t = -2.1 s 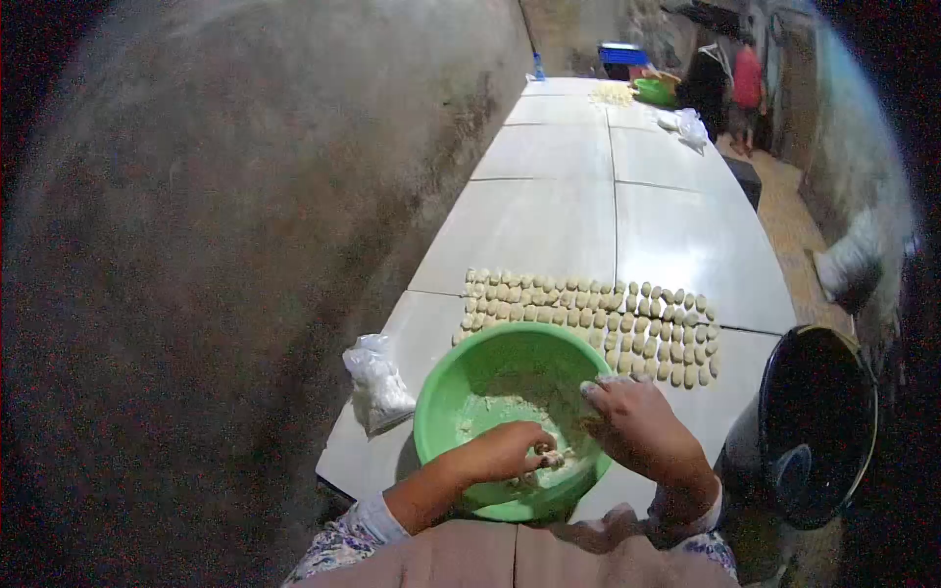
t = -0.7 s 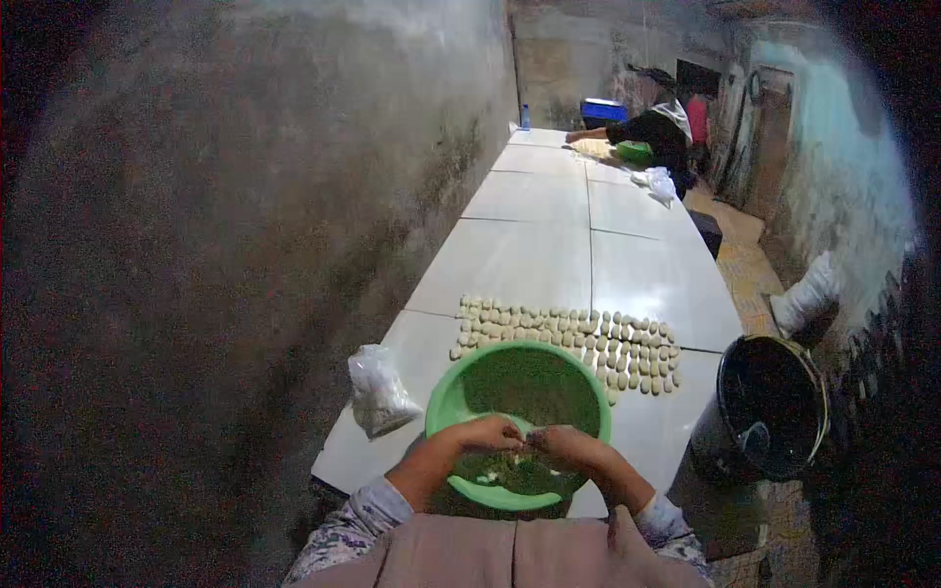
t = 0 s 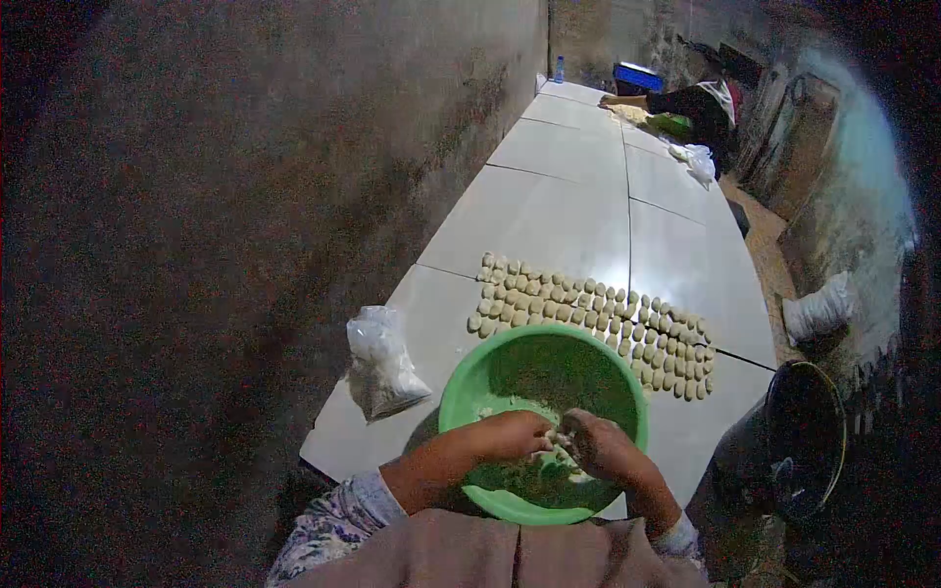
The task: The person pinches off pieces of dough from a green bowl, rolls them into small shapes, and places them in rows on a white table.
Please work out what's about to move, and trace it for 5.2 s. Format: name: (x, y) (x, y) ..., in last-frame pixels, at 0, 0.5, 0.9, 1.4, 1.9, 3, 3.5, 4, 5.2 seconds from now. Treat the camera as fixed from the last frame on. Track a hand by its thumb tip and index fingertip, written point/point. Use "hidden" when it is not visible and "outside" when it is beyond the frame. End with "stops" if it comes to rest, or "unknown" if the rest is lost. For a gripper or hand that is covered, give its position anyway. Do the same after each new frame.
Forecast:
green plastic bowl: (543, 422) (543, 422) (543, 422) (543, 422) (543, 422) (557, 436) stops
clump of dough scraps: (556, 440) (551, 445) (561, 432) (554, 449) (549, 472) (529, 476) (519, 495) (545, 499) (578, 473)
left hand: (552, 450)/(548, 440) (559, 431)/(546, 447) (562, 430)/(546, 437) (564, 434)/(543, 449) (543, 459)/(536, 457) (546, 349)/(549, 330) (545, 350)/(556, 338) (549, 349)/(556, 342) (544, 354)/(560, 342)
right hand: (565, 443)/(566, 423) (569, 437)/(569, 429) (577, 425)/(580, 408) (571, 439)/(569, 432) (593, 447)/(583, 436) (511, 437)/(502, 414) (528, 511)/(526, 503) (559, 511)/(541, 493) (589, 469)/(581, 458)

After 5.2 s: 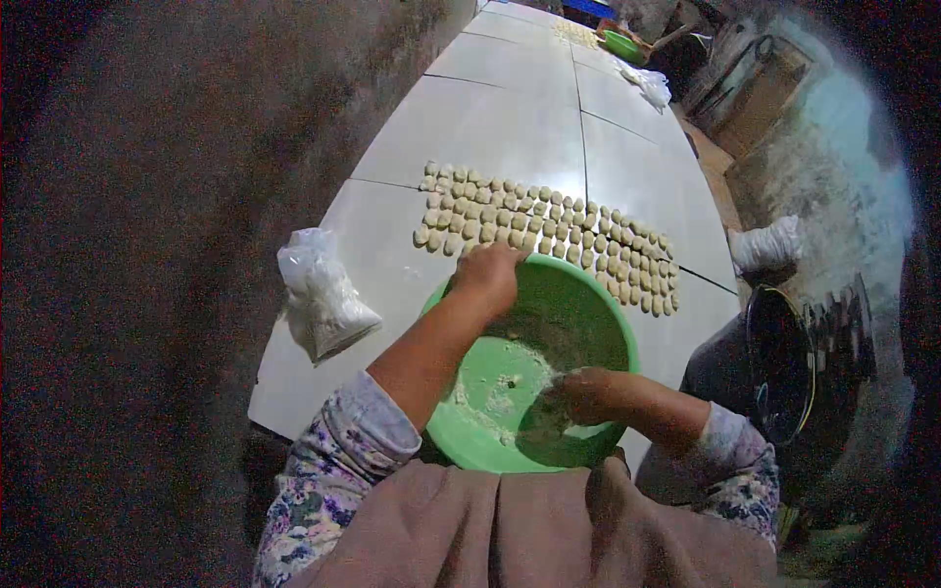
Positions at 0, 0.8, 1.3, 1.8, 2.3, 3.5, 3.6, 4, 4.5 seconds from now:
clump of dough scraps: (553, 397) (527, 414) (495, 402) (468, 411) (505, 366) hidden hidden (531, 423) (462, 400)
right hand: (564, 391)/(555, 380) (545, 432)/(513, 399) (501, 412)/(490, 392) (483, 423)/(473, 409) (522, 388)/(501, 357) (451, 387)/(451, 383) (458, 376)/(454, 367) (542, 442)/(528, 430) (480, 416)/(464, 402)

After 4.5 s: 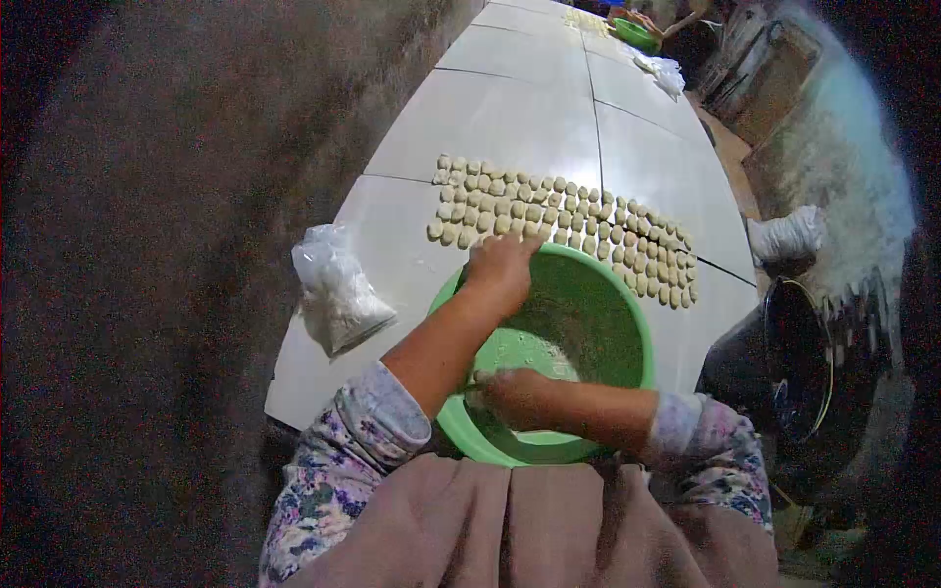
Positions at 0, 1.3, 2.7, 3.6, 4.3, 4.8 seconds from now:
clump of dough scraps: (476, 394) (554, 403) (544, 323) (528, 352) stops
right hand: (494, 411)/(479, 397) (562, 415)/(552, 401) (549, 331)/(544, 314) (544, 367)/(536, 355) (550, 343)/(549, 342) (531, 355)/(520, 328)

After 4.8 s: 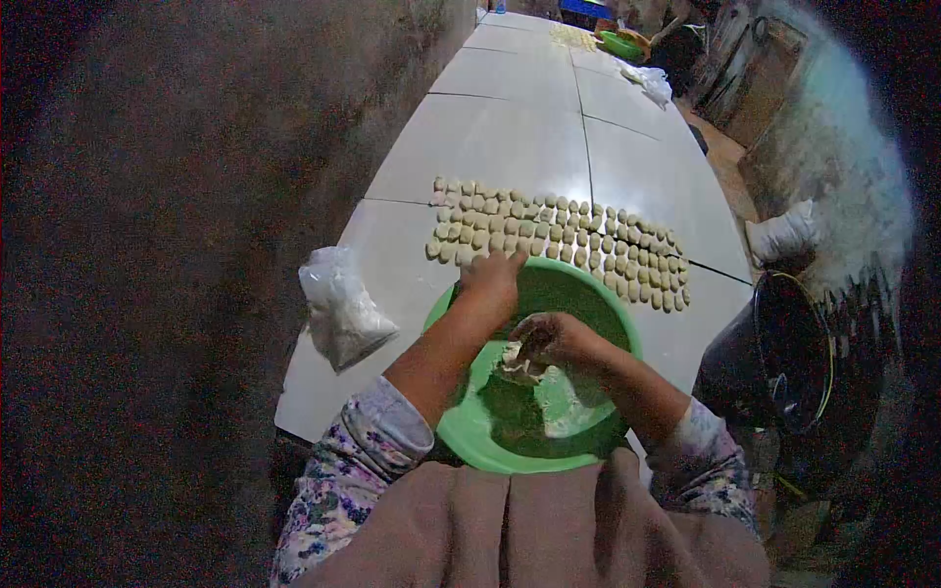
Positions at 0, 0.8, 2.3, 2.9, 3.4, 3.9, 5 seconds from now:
green plastic bowl: (532, 365) (553, 374) (570, 352) stops
clump of dough scraps: (519, 363) (521, 360) (512, 366) (524, 379) (528, 384) (526, 385) (540, 393)
left hand: (506, 270)/(518, 254) (511, 277)/(521, 250) (486, 332)/(517, 357) (500, 393)/(520, 368) (522, 392)/(532, 369) (512, 374)/(519, 366) (534, 386)/(538, 360)
right hand: (526, 361)/(515, 337) (515, 370)/(514, 348) (534, 369)/(524, 342) (537, 381)/(544, 350) (546, 394)/(549, 381) (543, 398)/(553, 390) (551, 392)/(544, 366)

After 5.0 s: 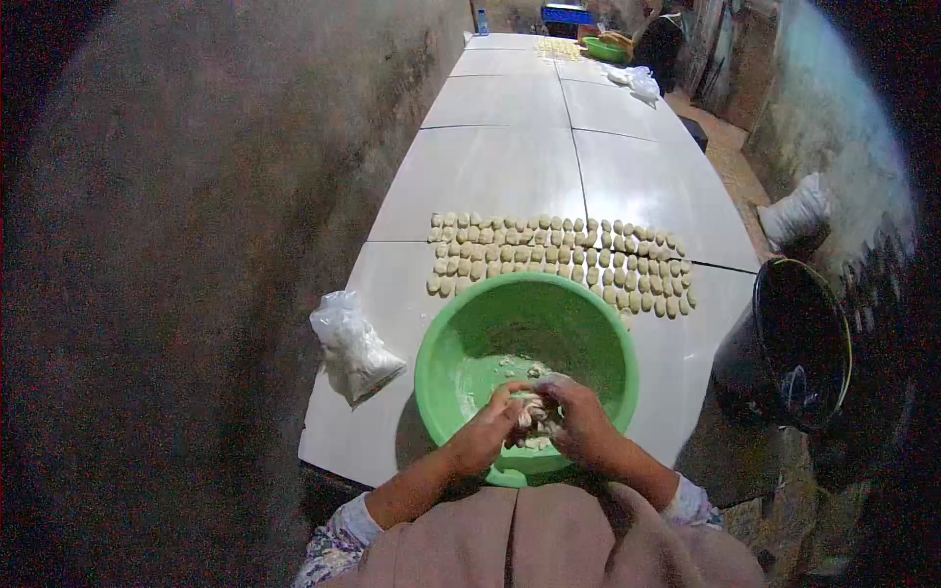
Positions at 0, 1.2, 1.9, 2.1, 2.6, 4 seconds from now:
clump of dough scraps: (531, 415) (542, 420) (544, 410) (545, 417) (547, 430) (551, 443)
left hand: (523, 408)/(528, 383) (538, 434)/(533, 401) (518, 413)/(535, 397) (531, 411)/(539, 389) (546, 401)/(546, 422) (483, 384)/(463, 344)
right hand: (543, 413)/(533, 389) (573, 374)/(567, 362) (557, 396)/(556, 360) (543, 409)/(545, 389) (542, 416)/(539, 394) (562, 387)/(557, 387)

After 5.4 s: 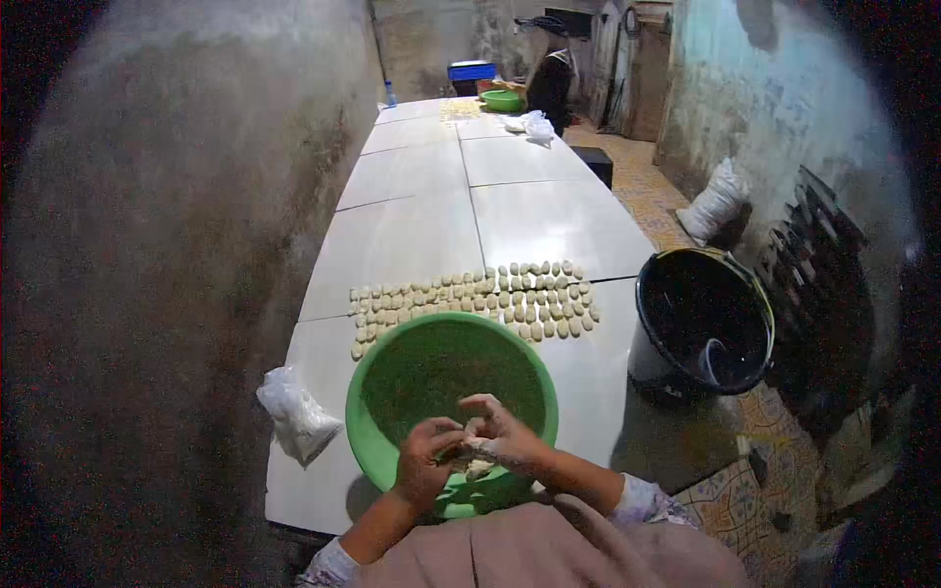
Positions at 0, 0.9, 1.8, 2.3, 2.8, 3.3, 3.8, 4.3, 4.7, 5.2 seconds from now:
left hand: (466, 448)/(468, 431) (423, 431)/(419, 428) (370, 382)/(423, 340) (391, 375)/(434, 361) (403, 384)/(462, 372) (395, 383)/(454, 382) (387, 382)/(448, 381) (444, 412)/(462, 411) (451, 422)/(460, 415) (461, 438)/(452, 411)
right hand: (467, 437)/(466, 403) (493, 416)/(484, 385) (450, 341)/(429, 320) (448, 334)/(447, 313) (464, 329)/(450, 313) (458, 445)/(433, 389) (455, 443)/(434, 380) (452, 432)/(445, 377) (453, 425)/(443, 373) (453, 401)/(460, 418)

